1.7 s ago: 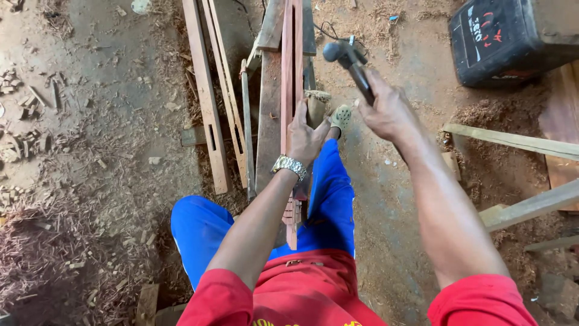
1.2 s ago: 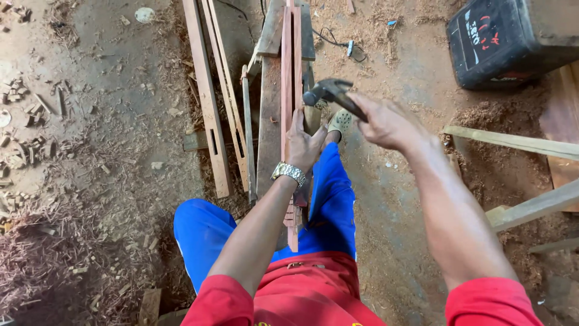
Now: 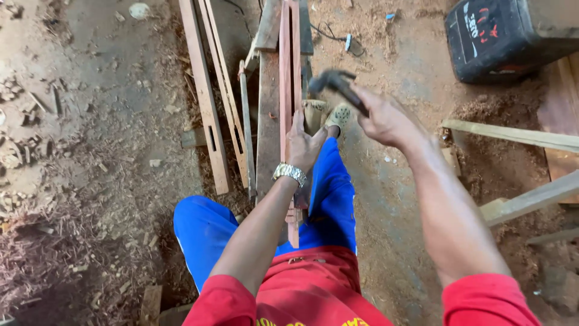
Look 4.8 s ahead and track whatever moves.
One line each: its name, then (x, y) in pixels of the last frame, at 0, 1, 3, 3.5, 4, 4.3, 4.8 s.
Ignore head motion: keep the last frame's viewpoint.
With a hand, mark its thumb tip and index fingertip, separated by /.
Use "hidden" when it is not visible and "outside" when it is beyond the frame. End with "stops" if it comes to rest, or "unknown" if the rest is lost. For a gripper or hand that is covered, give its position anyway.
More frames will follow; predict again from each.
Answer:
claw hammer with dark wooden handle: (350, 96) (358, 104) (352, 223) (352, 223) (348, 231) stops
chisel with worn wooden handle: hidden hidden hidden hidden (213, 302) (222, 295) (263, 221)
right hand: (361, 117)/(347, 97) (360, 128)/(357, 96) (342, 221)/(348, 227) (341, 220)/(345, 224) (338, 223)/(344, 223) stops

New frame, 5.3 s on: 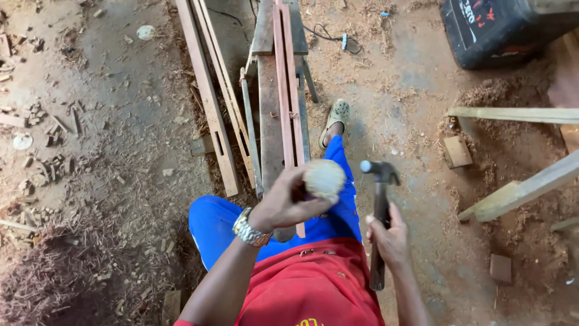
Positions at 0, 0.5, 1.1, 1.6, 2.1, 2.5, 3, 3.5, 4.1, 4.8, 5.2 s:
claw hammer with dark wooden handle: (381, 210) (412, 204) (451, 220) (387, 212) (531, 274) (563, 236) (443, 210) (486, 226) (445, 226) (553, 252) (421, 196)
chisel with worn wooden handle: (314, 184) (331, 189) (337, 187) (334, 190) (340, 193) (335, 190) (333, 188) (292, 180) (304, 183) (340, 187) (333, 186)
left hand: (331, 201)/(334, 171) (341, 209)/(348, 180) (339, 210)/(355, 188) (342, 216)/(348, 192) (342, 214)/(359, 191) (338, 209)/(354, 184) (340, 208)/(358, 184) (315, 194)/(309, 183) (330, 198)/(321, 188) (352, 207)/(362, 177) (351, 208)/(359, 176)
right hand: (367, 217)/(375, 199) (394, 217)/(406, 198) (428, 228)/(450, 191) (384, 239)/(395, 197) (419, 233)/(441, 190) (412, 234)/(425, 196) (423, 226)/(440, 189) (443, 220)/(462, 214) (412, 231)/(429, 219) (465, 227)/(493, 223) (413, 221)/(427, 208)

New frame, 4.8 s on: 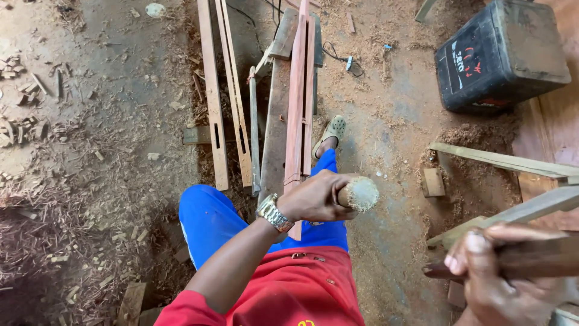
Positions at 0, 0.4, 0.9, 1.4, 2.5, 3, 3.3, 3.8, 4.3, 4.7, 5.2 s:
claw hammer with dark wooden handle: (538, 258) (416, 213) (537, 242) (521, 244) (534, 268) (430, 219) (468, 256) (429, 220) (438, 228) (437, 226) (439, 223)
chisel with worn wooden handle: (345, 196) (338, 194) (347, 192) (351, 197) (348, 196) (335, 190) (338, 193) (341, 183) (347, 178) (347, 181) (343, 182)
left hand: (354, 215)/(367, 189) (353, 216)/(364, 188) (351, 216)/(366, 197) (352, 216)/(368, 201) (352, 217)/(367, 195) (344, 213)/(358, 196) (348, 213)/(361, 193) (358, 198)/(364, 180) (359, 196)/(364, 179) (356, 196)/(360, 182) (355, 198)/(363, 181)
right hand: (466, 236)/(490, 233) (407, 234)/(419, 224) (483, 229)/(496, 222) (458, 233)/(477, 228) (420, 237)/(435, 230) (408, 234)/(424, 229) (410, 238)/(422, 233) (406, 232)/(419, 227) (412, 231)/(425, 229) (414, 231)/(424, 230) (414, 229)/(431, 229)

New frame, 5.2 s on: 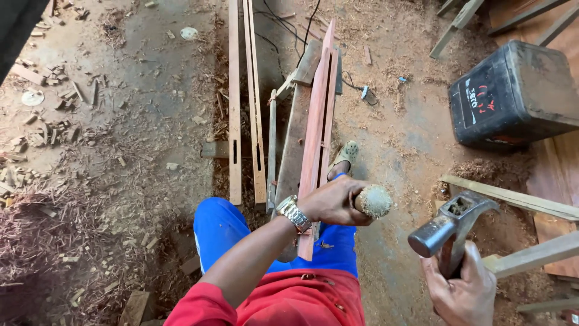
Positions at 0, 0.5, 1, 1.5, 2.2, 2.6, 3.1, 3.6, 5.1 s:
claw hammer with dark wooden handle: (451, 252) (412, 235) (435, 232) (528, 278) (540, 288) (539, 279) (409, 234) (410, 256) (346, 266)
chisel with worn wooden handle: (356, 204) (361, 203) (359, 200) (360, 203) (362, 209) (354, 208) (343, 204) (325, 230) (314, 202)
left hand: (368, 220)/(377, 205) (364, 218)/(373, 203) (369, 220)/(376, 202) (370, 222)/(375, 204) (371, 229)/(372, 210) (365, 228)/(374, 210) (356, 229)/(357, 214) (345, 244)/(346, 230) (336, 210)/(329, 201)
right hand: (425, 256)/(443, 257) (402, 249)/(418, 241) (419, 249)/(433, 247) (440, 283)/(450, 265) (449, 281)/(466, 266) (451, 279)/(452, 278) (396, 252)/(412, 241) (388, 263)/(399, 258) (335, 278)/(341, 279)

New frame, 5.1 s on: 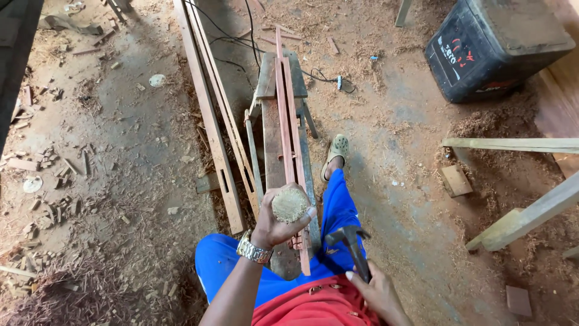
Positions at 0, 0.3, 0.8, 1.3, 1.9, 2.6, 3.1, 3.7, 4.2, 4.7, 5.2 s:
claw hammer with dark wooden handle: (358, 258) (373, 233) (382, 202) (362, 175) (433, 176) (347, 183) (404, 179) (366, 184) (359, 195) (389, 201) (394, 202)
chisel with worn wooden handle: (290, 210) (297, 211) (300, 169) (307, 178) (312, 180) (312, 189) (317, 187) (297, 187) (267, 197) (292, 177) (304, 159)
left hand: (314, 212)/(305, 205) (320, 215)/(309, 206) (324, 178)/(318, 162) (307, 170)/(322, 167) (329, 188)/(328, 170) (327, 185)/(331, 177) (335, 195)/(333, 176) (321, 197)/(317, 181) (278, 190)/(273, 188) (317, 182)/(306, 160) (327, 165)/(320, 156)
right hand: (349, 273)/(357, 272) (361, 249)/(371, 237) (367, 227)/(378, 205) (361, 208)/(375, 160) (399, 197)/(418, 157) (377, 207)/(368, 172) (382, 193)/(395, 161) (357, 213)/(372, 167) (363, 222)/(371, 184) (374, 223)/(392, 200) (378, 224)/(396, 206)

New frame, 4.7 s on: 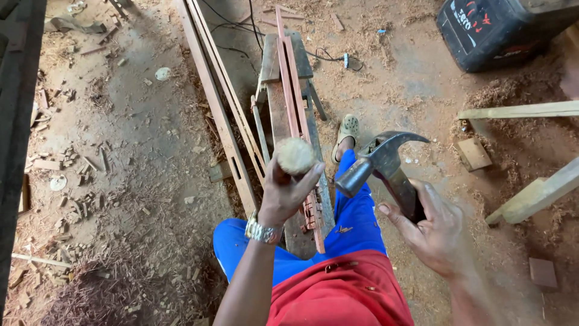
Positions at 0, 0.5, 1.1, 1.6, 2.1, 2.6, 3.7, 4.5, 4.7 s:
claw hammer with dark wooden handle: (398, 186) (403, 186) (396, 185) (362, 146) (356, 144) (407, 193) (413, 220) (431, 227) (429, 227)
chisel with worn wooden handle: (295, 165) (307, 145) (308, 147) (312, 160) (305, 159) (295, 163) (284, 213) (270, 176) (287, 170)
left hand: (321, 169)/(309, 146) (331, 150)/(324, 141) (331, 154)/(324, 142) (337, 160)/(327, 145) (326, 160)/(318, 147) (309, 153)/(301, 142) (316, 197)/(305, 192) (299, 177)/(289, 167) (314, 173)/(307, 166)
right hand: (383, 209)/(401, 184) (386, 210)/(405, 190) (381, 210)/(400, 185) (358, 176)/(372, 129) (353, 177)/(369, 126) (389, 210)/(405, 199) (394, 237)/(410, 230) (406, 236)/(420, 233) (403, 235)/(417, 233)

